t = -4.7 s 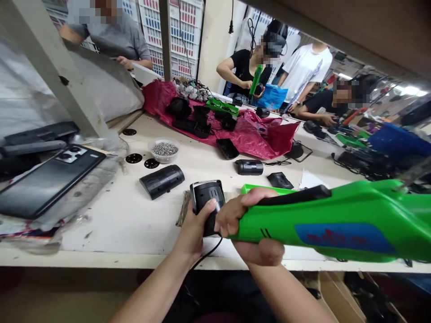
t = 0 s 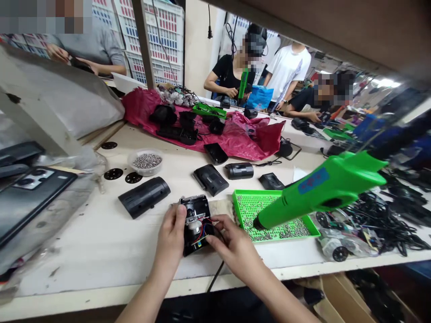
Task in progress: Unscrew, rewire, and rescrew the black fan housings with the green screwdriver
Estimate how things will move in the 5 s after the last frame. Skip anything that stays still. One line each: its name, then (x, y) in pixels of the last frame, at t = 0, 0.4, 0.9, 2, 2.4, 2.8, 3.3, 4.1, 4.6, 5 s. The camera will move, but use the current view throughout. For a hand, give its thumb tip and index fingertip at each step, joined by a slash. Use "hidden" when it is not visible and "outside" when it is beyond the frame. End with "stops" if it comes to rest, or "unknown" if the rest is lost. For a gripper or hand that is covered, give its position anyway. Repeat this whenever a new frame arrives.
black fan housing with motor and cord: (196, 224) (194, 220) (194, 222) (194, 220) (194, 219) (195, 220) (195, 219) (196, 218) (191, 217) (193, 217)
right hand: (210, 236)/(209, 222) (213, 242)/(211, 236) (201, 219)/(205, 218) (207, 216)/(209, 221) (207, 216)/(207, 220) (207, 216)/(208, 221) (211, 210)/(209, 210) (206, 218)/(208, 220) (221, 237)/(218, 232) (220, 233)/(215, 232)

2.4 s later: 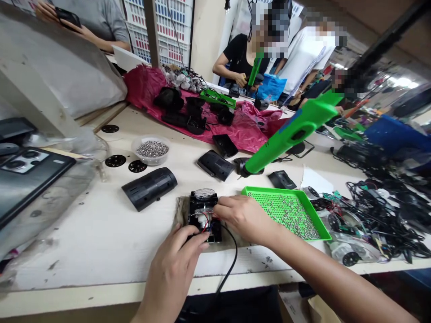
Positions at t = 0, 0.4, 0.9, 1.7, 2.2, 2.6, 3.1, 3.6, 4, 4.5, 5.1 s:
left hand: (202, 242)/(208, 233) (203, 242)/(209, 234) (205, 246)/(207, 235) (206, 243)/(208, 235) (207, 246)/(210, 234) (210, 244)/(213, 229) (214, 242)/(216, 230) (210, 246)/(214, 234) (205, 251)/(212, 234) (203, 251)/(209, 237) (186, 229)/(175, 206)
right hand: (217, 213)/(217, 217) (218, 213)/(218, 218) (223, 208)/(220, 207) (216, 215)/(217, 217) (232, 236)/(229, 231) (231, 232)/(226, 231) (225, 236)/(220, 230) (222, 231)/(219, 237) (225, 239)/(219, 242) (224, 246)/(217, 243) (234, 227)/(223, 220)

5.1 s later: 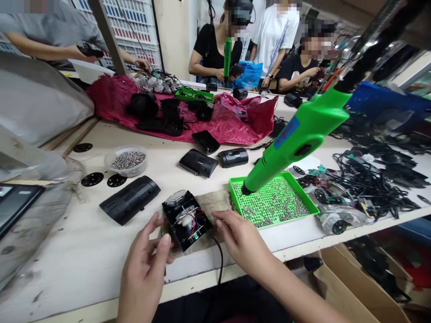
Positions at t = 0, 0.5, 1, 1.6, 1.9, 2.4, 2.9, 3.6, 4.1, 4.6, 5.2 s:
black fan housing with motor and cord: (187, 220) (174, 226) (180, 229) (179, 227) (181, 224) (181, 225) (179, 226) (178, 227) (180, 229) (178, 224) (179, 224)
black curved housing cover with bracket: (198, 163) (198, 163) (194, 163) (195, 167) (203, 189) (183, 220) (186, 218) (185, 221) (184, 225) (181, 221) (184, 221)
left hand: (168, 234)/(157, 214) (142, 213)/(169, 202) (154, 217)/(174, 207) (154, 218)/(169, 205) (151, 217)/(174, 204) (155, 214)/(180, 204) (155, 213)/(182, 203) (158, 213)/(188, 205) (191, 225)/(178, 210) (182, 223)/(179, 210) (189, 214)/(179, 206)
right hand: (219, 222)/(208, 217) (203, 221)/(192, 219) (200, 173)/(202, 152) (202, 183)/(207, 159) (204, 214)/(216, 175) (189, 248)/(199, 205) (188, 247)/(197, 205) (179, 259)/(200, 207) (177, 268)/(200, 215) (184, 266)/(197, 212) (187, 262)/(201, 211)

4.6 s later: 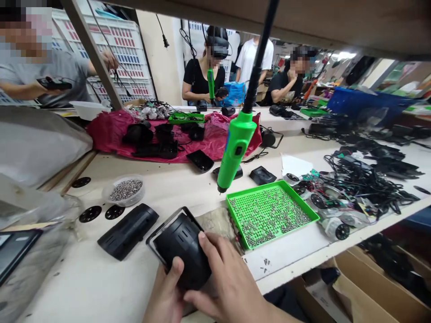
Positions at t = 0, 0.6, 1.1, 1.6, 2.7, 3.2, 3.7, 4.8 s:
black fan housing with motor and cord: (178, 251) (180, 251) (181, 250) (184, 247) (192, 248) (181, 255) (176, 254) (181, 248)
black curved housing cover with bracket: (182, 248) (184, 246) (184, 246) (188, 242) (208, 231) (217, 223) (214, 228) (198, 205)
left hand: (181, 250)/(179, 234) (189, 239)/(179, 231) (185, 239)/(182, 232) (184, 237)/(182, 225) (212, 252)/(178, 230) (158, 249)/(174, 233) (158, 250)/(172, 235) (159, 242)/(175, 229)
right hand: (188, 298)/(196, 235) (190, 294)/(201, 233) (184, 296)/(200, 234) (188, 292)/(205, 226) (223, 263)/(218, 227) (217, 246)/(220, 214) (214, 250)/(216, 217) (196, 228)/(192, 218)

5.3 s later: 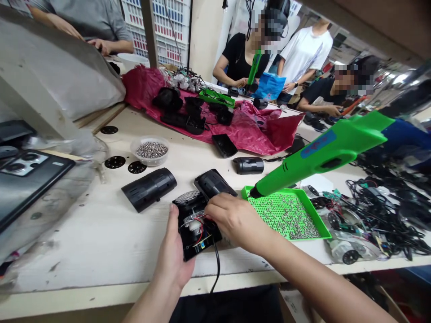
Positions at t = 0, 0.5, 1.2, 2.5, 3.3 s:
black fan housing with motor and cord: (197, 224) (208, 224) (208, 224) (203, 225) (203, 225)
black curved housing cover: (149, 189) (149, 189) (149, 189) (149, 189) (137, 183)
left hand: (177, 203)/(195, 200) (188, 211)/(182, 192) (195, 227)/(196, 206) (187, 229)/(187, 211) (140, 192)/(126, 177)
right hand: (209, 214)/(209, 219) (220, 214)/(218, 218) (220, 218)/(221, 223) (230, 220)/(222, 215) (236, 221)/(224, 217)

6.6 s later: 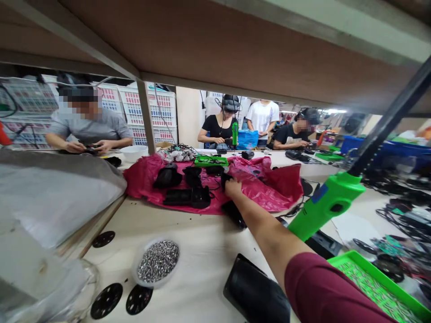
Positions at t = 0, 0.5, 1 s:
black plastic housing shell: (227, 181) (226, 207) outside

